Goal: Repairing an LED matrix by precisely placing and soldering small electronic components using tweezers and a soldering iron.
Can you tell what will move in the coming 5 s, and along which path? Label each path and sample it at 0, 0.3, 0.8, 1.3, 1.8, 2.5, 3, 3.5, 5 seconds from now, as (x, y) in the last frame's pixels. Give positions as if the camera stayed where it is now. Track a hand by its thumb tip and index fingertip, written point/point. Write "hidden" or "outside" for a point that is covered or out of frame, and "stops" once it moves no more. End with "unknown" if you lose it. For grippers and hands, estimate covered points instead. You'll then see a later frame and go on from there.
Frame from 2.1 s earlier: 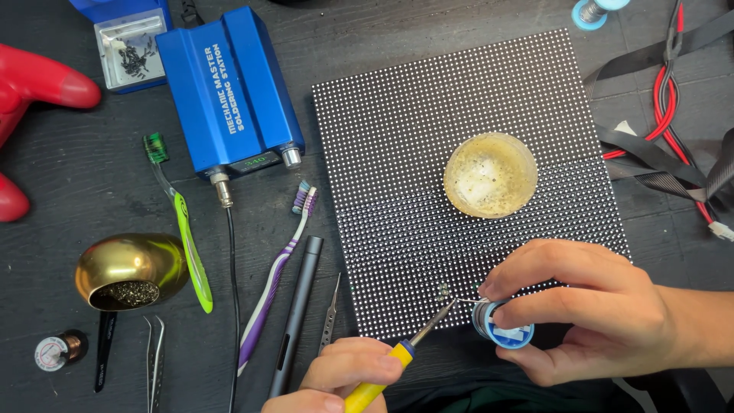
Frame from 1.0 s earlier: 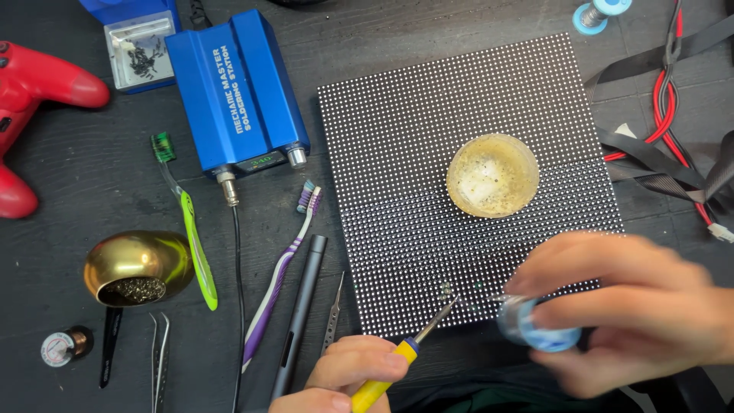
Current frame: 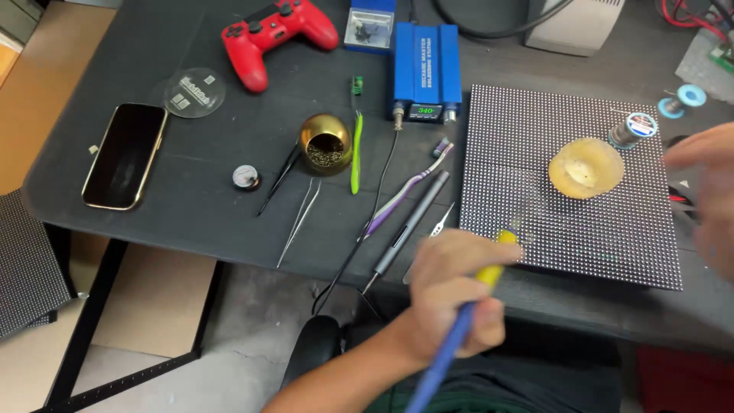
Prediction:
yellow and blue soldering iron: (479, 291) (355, 294) (323, 327) outside outside (537, 271) (533, 262) (526, 259) (728, 301)
black tweezers: (279, 180) (279, 180) (279, 180) (279, 180) (396, 192) (656, 218) (620, 223) (607, 216) (554, 152)
left hand: (493, 309)/(480, 295) (350, 311)/(341, 294) (320, 353)/(308, 329) outside outside (531, 294)/(547, 283) (535, 264)/(552, 270) (533, 264)/(543, 259) (600, 171)/(583, 167)
right hand: (718, 166)/(673, 163) (464, 270)/(435, 252) (429, 249)/(440, 248) (287, 200)/(268, 199) (266, 188)/(243, 189) (616, 240)/(627, 215) (597, 221)/(590, 209) (587, 217)/(578, 202) outside/(720, 335)

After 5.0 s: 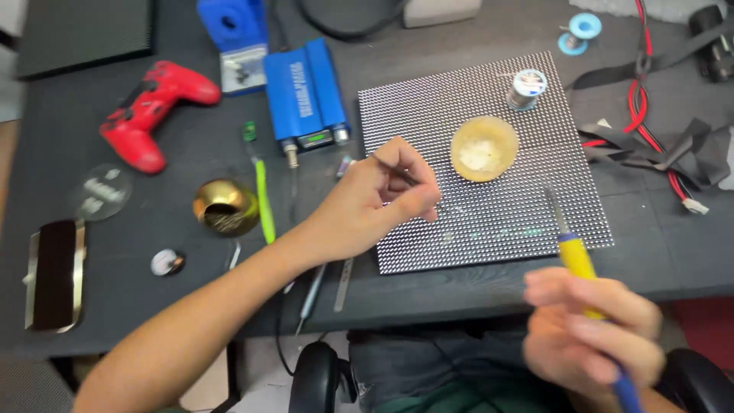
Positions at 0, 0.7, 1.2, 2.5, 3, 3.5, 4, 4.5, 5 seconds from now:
yellow and blue soldering iron: (589, 293) (493, 275) (479, 257) stops
black tweezers: (401, 176) (418, 181) (420, 187) (425, 193) (425, 194) (425, 197) (425, 203) stops
left hand: (433, 194)/(422, 191) (437, 197)/(430, 190) (440, 197)/(430, 185) (445, 199)/(439, 187) (447, 200)/(441, 188) (449, 202)/(444, 190) stops
right hand: (615, 377)/(592, 328) (487, 306)/(488, 305) (484, 281)/(471, 283) (487, 275)/(470, 288) (488, 277)/(470, 290) (485, 283)/(471, 292) (487, 279)/(471, 292) stops

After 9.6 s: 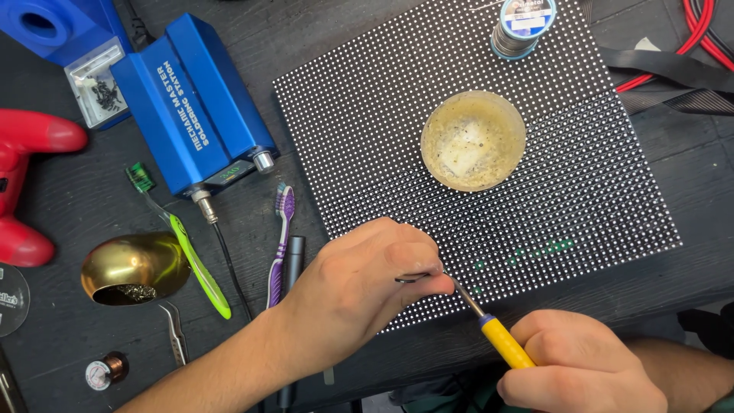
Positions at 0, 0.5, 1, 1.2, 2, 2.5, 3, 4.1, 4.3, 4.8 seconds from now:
yellow and blue soldering iron: (507, 343) (508, 344) (509, 348) (509, 347) (507, 343) (508, 342) (513, 340) (515, 343) (517, 345) (533, 346)
black tweezers: (413, 276) (414, 276) (414, 277) (414, 277) (414, 276) (415, 276) (415, 275) (417, 276) (417, 276) (403, 262)
right hand: (528, 401)/(504, 389) (530, 403)/(505, 391) (529, 404)/(507, 393) (531, 403)/(505, 391) (535, 404)/(504, 387) outside/(515, 392) (542, 412)/outside (543, 412)/outside outside outside

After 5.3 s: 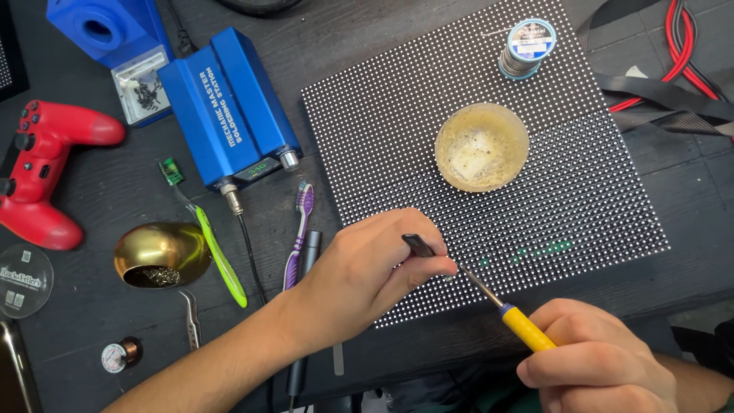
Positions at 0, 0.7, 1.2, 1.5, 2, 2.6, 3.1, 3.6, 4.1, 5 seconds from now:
yellow and blue soldering iron: (529, 329) (528, 336) (531, 335) (536, 333) (540, 376) (533, 392) (536, 374) outside outside (553, 362)
blue solder wire spool with white label: (526, 48) (526, 48) (526, 48) (526, 48) (526, 48) (526, 48) (526, 48) (526, 48) (478, 120) (374, 274)
black tweezers: (421, 247) (427, 248) (420, 238) (363, 206) (386, 188) stops
left hand: (450, 269)/(435, 257) (454, 281)/(442, 266) (446, 270)/(435, 258) (378, 219)/(384, 208) (384, 239)/(375, 188) (211, 238)/(178, 231) (53, 367)/(1, 343) (201, 355)/(180, 274) (593, 96)/(546, 37) (409, 287)/(401, 258)
right hand: (536, 399)/(560, 402) (536, 401)/(554, 408) (538, 407)/(556, 407) (548, 397)/(530, 367) outside outside outside/(570, 410) outside outside outside

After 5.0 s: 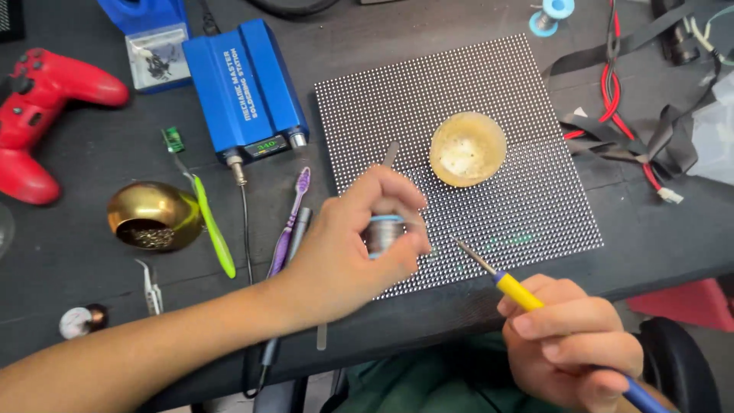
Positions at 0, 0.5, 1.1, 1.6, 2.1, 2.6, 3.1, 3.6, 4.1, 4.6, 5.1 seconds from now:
yellow and blue soldering iron: (533, 306) (519, 307) (512, 320) (509, 318) (511, 319) (510, 319) (509, 319) (509, 319) (510, 320) (509, 320) (515, 304)
blue solder wire spool with white label: (385, 237) (385, 258) (382, 264) (381, 264) (381, 265) (381, 265) (382, 266) (381, 267) (382, 268) (381, 267) (300, 230)
left hand: (423, 241)/(420, 213) (412, 261)/(409, 242) (402, 263)/(397, 258) (400, 263)/(394, 260) (399, 263)/(392, 260) (400, 264)/(391, 262) (400, 263)/(391, 263) (399, 267)/(391, 264) (400, 266)/(395, 264) (400, 267)/(394, 264) (317, 225)/(298, 227)
right hand: (619, 382)/(556, 353) (582, 369)/(552, 364) (542, 360)/(543, 369) (526, 346)/(540, 362) (531, 342)/(542, 359) (515, 333)/(540, 359) (526, 334)/(540, 358) (523, 339)/(539, 359) (520, 339)/(540, 361) (535, 346)/(541, 362) (526, 335)/(511, 317)

